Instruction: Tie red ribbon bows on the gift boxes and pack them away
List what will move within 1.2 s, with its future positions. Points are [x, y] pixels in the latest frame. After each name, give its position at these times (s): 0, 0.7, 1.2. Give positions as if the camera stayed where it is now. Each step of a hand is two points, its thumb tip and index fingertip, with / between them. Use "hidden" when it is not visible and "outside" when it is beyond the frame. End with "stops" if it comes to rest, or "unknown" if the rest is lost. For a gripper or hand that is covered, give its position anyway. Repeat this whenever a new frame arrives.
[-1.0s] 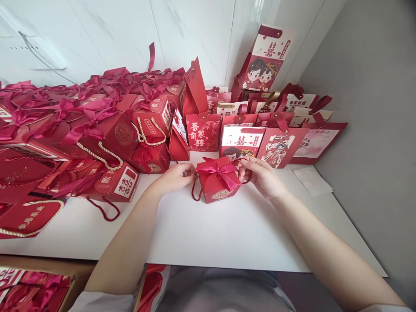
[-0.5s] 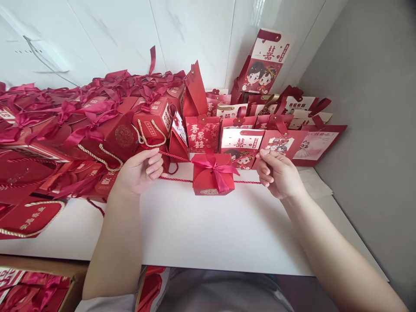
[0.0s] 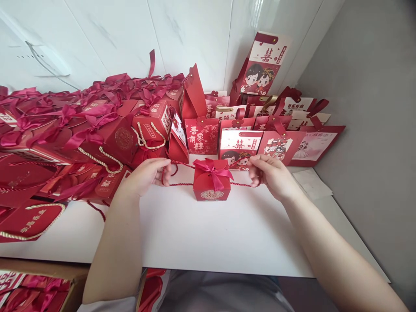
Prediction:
red gift box with gold round emblem and ribbon bow: [212, 180] [196, 179] [206, 183]
left hand: [171, 160]/[168, 170] [179, 164]/[184, 156] [190, 182]/[191, 163]
right hand: [250, 158]/[250, 165] [240, 178]/[231, 168] [235, 180]/[229, 160]

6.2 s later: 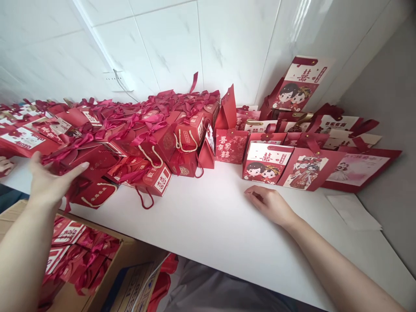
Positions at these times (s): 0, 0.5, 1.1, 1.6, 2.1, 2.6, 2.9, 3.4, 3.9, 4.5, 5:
red gift box with gold lettering and ribbon bow: [79, 162] [124, 166] [235, 190] [238, 193] stops
right hand: [249, 194]/[246, 195] [249, 192]/[244, 193] [260, 179]/[254, 182] [254, 215]/[253, 170] [261, 192]/[263, 174] [259, 181]/[263, 188] [257, 183]/[261, 189] [260, 184]/[265, 194] [260, 182]/[265, 193] [260, 182]/[264, 192] [262, 181]/[267, 192]

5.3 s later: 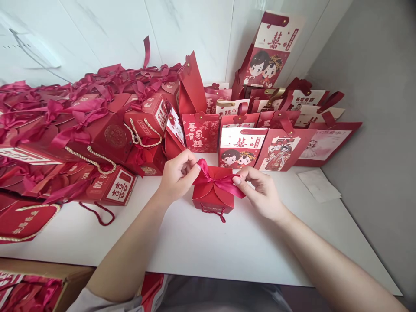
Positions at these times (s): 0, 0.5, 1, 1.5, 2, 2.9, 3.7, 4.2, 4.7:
left hand: [199, 166]/[192, 172] [207, 170]/[206, 170] [201, 169]/[196, 162] [201, 181]/[191, 185] [209, 173]/[194, 189] [208, 166]/[200, 183] [212, 173]/[197, 182] [205, 169]/[197, 180] [206, 171]/[199, 182]
right hand: [235, 178]/[242, 188] [235, 177]/[241, 187] [241, 174]/[246, 185] [239, 175]/[244, 186] [239, 181]/[237, 181] [204, 222]/[197, 215] [224, 207]/[208, 206] [228, 203]/[215, 204] [228, 202]/[216, 203]

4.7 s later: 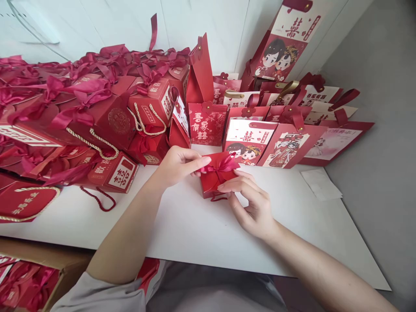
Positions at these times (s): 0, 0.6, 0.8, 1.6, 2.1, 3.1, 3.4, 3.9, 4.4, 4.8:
red gift box with gold lettering and ribbon bow: [218, 176] [217, 178] [217, 180] [220, 179] [220, 180] [225, 186] [222, 183] stops
left hand: [211, 161]/[203, 172] [216, 167]/[198, 169] [219, 171]/[206, 171] [219, 175]/[202, 177] [217, 174]/[197, 173] [221, 180]/[202, 182] [216, 176]/[199, 176] [218, 176]/[201, 178] [216, 169]/[206, 178] [217, 167]/[196, 173]
right hand: [232, 194]/[221, 194] [232, 205]/[220, 206] [247, 174]/[242, 166] [238, 177]/[227, 173] [240, 172]/[229, 165] [238, 178]/[228, 167] [234, 177]/[224, 157] [228, 179]/[223, 176] [237, 168]/[228, 162] [237, 170]/[229, 168]

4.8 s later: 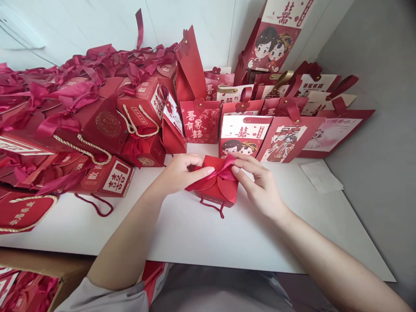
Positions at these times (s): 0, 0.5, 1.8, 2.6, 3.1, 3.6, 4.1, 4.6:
left hand: [212, 167]/[190, 174] [218, 170]/[199, 185] [208, 161]/[192, 176] [205, 163]/[185, 174] [203, 154]/[187, 170] [206, 159]/[197, 177] [211, 163]/[191, 176] [212, 174]/[217, 171]
right hand: [232, 169]/[224, 167] [212, 210]/[205, 207] [233, 170]/[246, 182] [234, 173]/[242, 188] [238, 166]/[242, 174] [198, 218]/[194, 206] [220, 205]/[212, 204] [238, 183]/[234, 177]

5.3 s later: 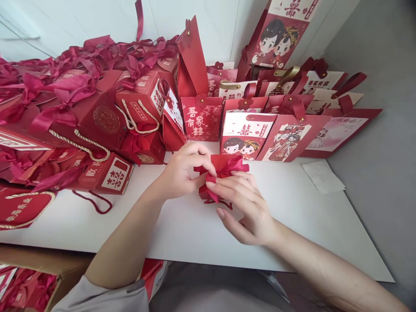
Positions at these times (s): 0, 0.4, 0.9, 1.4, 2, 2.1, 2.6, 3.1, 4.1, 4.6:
red gift box with gold lettering and ribbon bow: [219, 178] [220, 177] [218, 178] [212, 172] [212, 174] stops
left hand: [213, 174]/[214, 177] [209, 176]/[206, 182] [212, 173]/[206, 179] [200, 158]/[193, 163] [206, 163]/[199, 168] [206, 164]/[197, 169] [202, 167]/[192, 172] [205, 170]/[194, 173] [206, 171]/[200, 169] [209, 167]/[206, 170]
right hand: [221, 207]/[208, 190] [245, 157]/[238, 166] [233, 180]/[227, 150] [224, 185]/[221, 156] [224, 182]/[221, 155] [225, 180]/[221, 156] [225, 180]/[222, 161] [224, 181]/[221, 164] [225, 180]/[223, 156] [224, 179]/[224, 157]

